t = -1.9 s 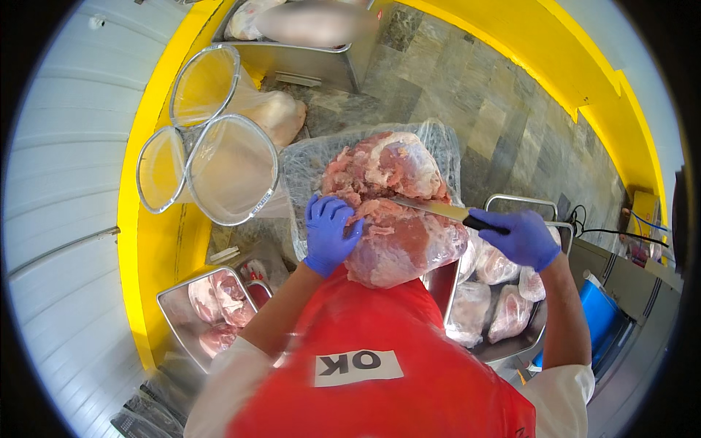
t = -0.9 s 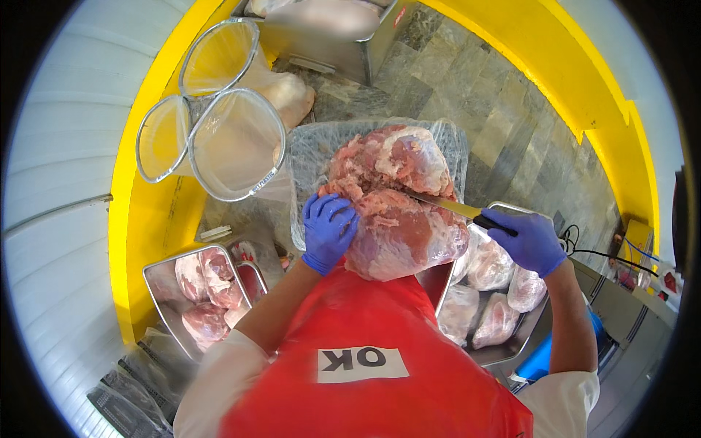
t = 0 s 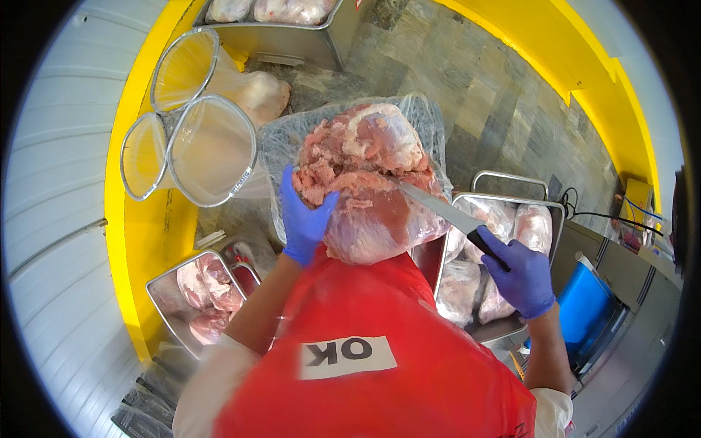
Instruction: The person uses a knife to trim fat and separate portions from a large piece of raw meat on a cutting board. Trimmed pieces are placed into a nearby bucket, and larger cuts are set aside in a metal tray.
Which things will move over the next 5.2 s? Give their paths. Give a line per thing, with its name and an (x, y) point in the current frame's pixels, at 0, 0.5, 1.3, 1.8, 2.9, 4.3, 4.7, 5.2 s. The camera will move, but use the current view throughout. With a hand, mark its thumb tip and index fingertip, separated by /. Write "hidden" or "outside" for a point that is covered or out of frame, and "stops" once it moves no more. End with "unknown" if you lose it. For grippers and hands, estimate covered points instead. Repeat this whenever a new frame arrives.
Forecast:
black-handled butcher knife: (460, 221) (466, 203) (471, 209) (454, 182) (462, 185) (453, 168) (477, 217) (483, 211)
left hand: (333, 193)/(291, 166) (342, 186)/(295, 160) (335, 176)/(305, 152) (329, 180)/(314, 166) (324, 181)/(315, 171) (337, 181)/(321, 162) (336, 180)/(320, 161) (327, 179)/(323, 165)
right hand: (487, 259)/(483, 230) (498, 238)/(492, 205) (503, 250)/(495, 222) (500, 210)/(492, 188) (484, 205)/(476, 183) (482, 173)/(476, 161) (492, 249)/(493, 223) (518, 249)/(511, 217)

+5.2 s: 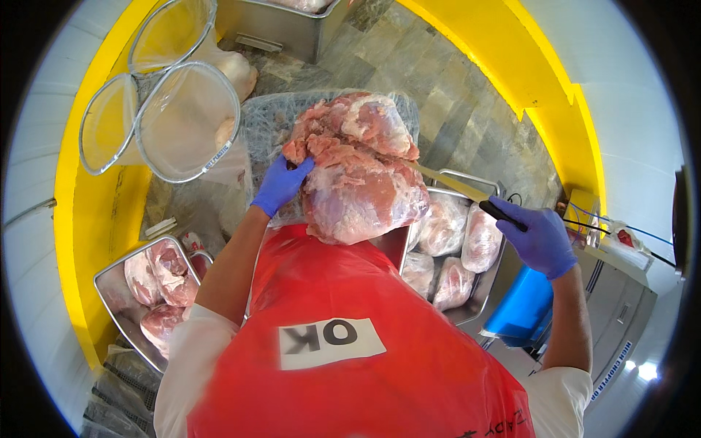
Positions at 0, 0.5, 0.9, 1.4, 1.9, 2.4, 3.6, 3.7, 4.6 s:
black-handled butcher knife: (471, 193) (455, 189) (436, 172) (426, 171) (427, 202) (442, 184) (415, 189) (410, 192) (455, 179)
left hand: (312, 160)/(305, 147) (321, 161)/(303, 142) (325, 163)/(301, 143) (326, 165)/(304, 145) (320, 163)/(304, 145) (311, 161)/(306, 151) (303, 164)/(300, 155) (301, 164)/(298, 154) (292, 167)/(280, 148)
right hand: (501, 224)/(495, 198) (482, 214)/(478, 197) (470, 187)/(470, 179) (449, 191)/(450, 178) (441, 241)/(444, 212) (469, 214)/(461, 187) (431, 222)/(430, 197) (428, 226)/(428, 203) (476, 197)/(471, 181)

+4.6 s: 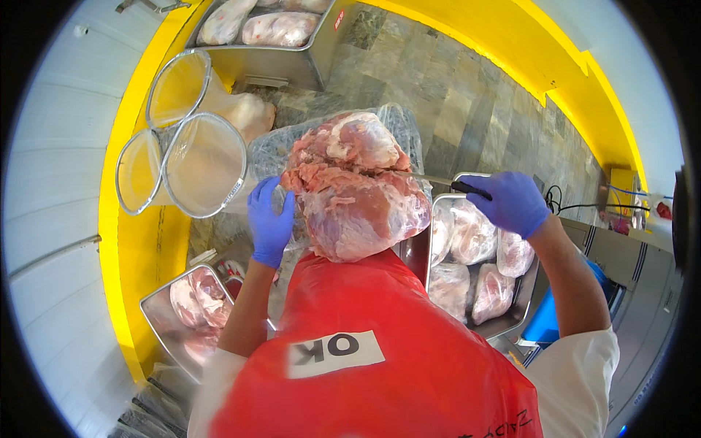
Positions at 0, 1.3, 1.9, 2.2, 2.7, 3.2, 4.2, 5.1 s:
black-handled butcher knife: (447, 182) (420, 161) (411, 169) (421, 174) (395, 178) (417, 167) (446, 224) (403, 218)
left hand: (291, 195)/(277, 179) (266, 260)/(256, 251) (270, 255)/(261, 246) (268, 248)/(260, 240) (265, 255)/(258, 248) (265, 248)/(258, 242) (338, 162)/(334, 164) (270, 210)/(269, 210)
right hand: (472, 197)/(466, 181) (427, 155)/(448, 159) (424, 173)/(440, 170) (443, 180)/(456, 177) (413, 186)/(430, 184) (455, 192)/(463, 180) (461, 248)/(465, 235) (435, 238)/(434, 226)

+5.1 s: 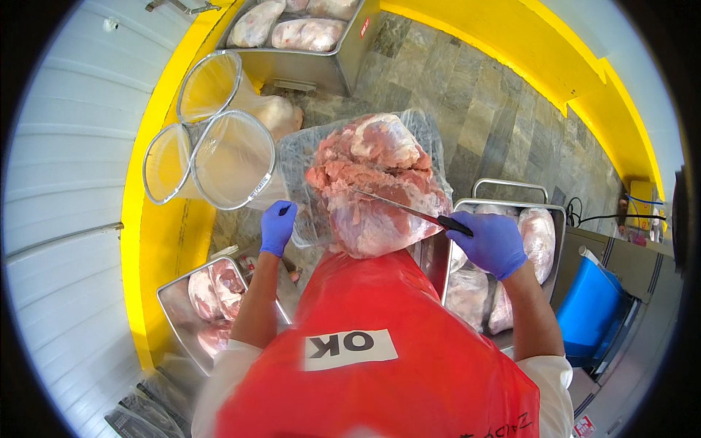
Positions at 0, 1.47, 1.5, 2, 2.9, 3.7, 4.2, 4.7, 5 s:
black-handled butcher knife: (422, 215) (453, 230) (454, 229) (453, 226) (431, 159) (421, 188) (430, 177) (434, 142) (432, 161)
large piece of raw meat: (379, 186) (387, 188) (387, 188) (391, 184) (358, 179) (353, 177) (363, 180) (360, 179) (368, 179)
left hand: (294, 206)/(293, 206) (377, 168)/(361, 168) (377, 166)/(361, 169) (382, 166)/(376, 164) (299, 192)/(286, 177) (335, 184)/(330, 160) (333, 184)/(328, 163) (334, 188)/(323, 167) (332, 189)/(320, 173)
right hand: (452, 234)/(452, 223) (475, 263)/(477, 251) (475, 263)/(477, 251) (476, 259)/(478, 246) (464, 162)/(464, 156) (441, 225)/(442, 200) (457, 194)/(459, 185) (456, 134)/(453, 131) (459, 160)/(456, 155)

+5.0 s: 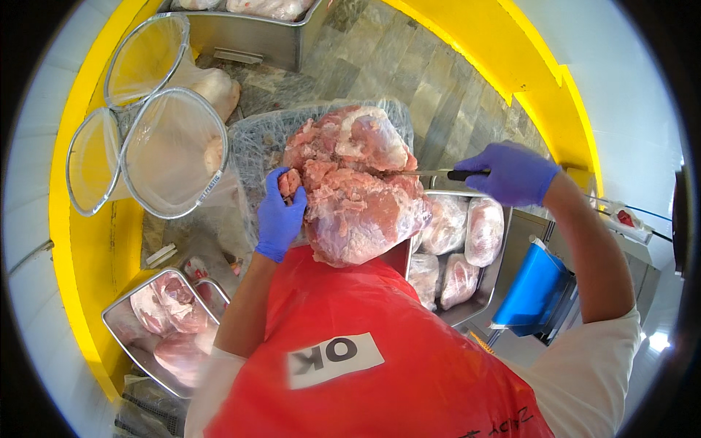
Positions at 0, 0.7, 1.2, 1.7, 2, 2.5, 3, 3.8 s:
black-handled butcher knife: (438, 173) (427, 218) (429, 183) (413, 191) (413, 199) (407, 193) (426, 200) (438, 212)
left hand: (301, 188)/(284, 170) (294, 187)/(279, 170) (293, 186)/(274, 171) (291, 183)/(272, 170) (287, 187)/(279, 177) (279, 191)/(277, 187) (277, 187)/(274, 181) (281, 185)/(278, 177)
right hand: (471, 179)/(461, 169) (448, 260)/(448, 234) (453, 207)/(447, 193) (436, 219)/(430, 197) (439, 231)/(434, 207) (428, 221)/(423, 199) (451, 229)/(444, 205) (463, 240)/(462, 214)

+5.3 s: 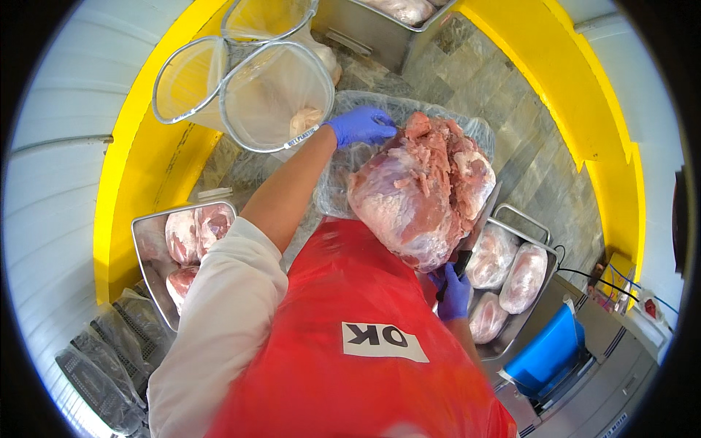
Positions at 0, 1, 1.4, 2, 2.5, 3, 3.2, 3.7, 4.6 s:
black-handled butcher knife: (474, 233) (503, 256) (505, 242) (493, 255) (469, 272) (490, 255) (489, 249) (461, 239) (469, 252)
left hand: (396, 130)/(395, 129) (358, 164)/(363, 155) (358, 162)/(361, 157) (247, 110)/(239, 110) (303, 105)/(287, 85) (387, 181)/(374, 150) (387, 178)/(374, 148) (391, 175)/(374, 145) (390, 180)/(385, 153)
right hand: (449, 264)/(445, 262) (475, 283)/(475, 282) (477, 271)/(478, 270) (468, 280)/(466, 276) (472, 309)/(482, 299) (499, 288)/(508, 273) (496, 282)/(506, 264) (463, 268)/(475, 254) (474, 279)/(478, 269)

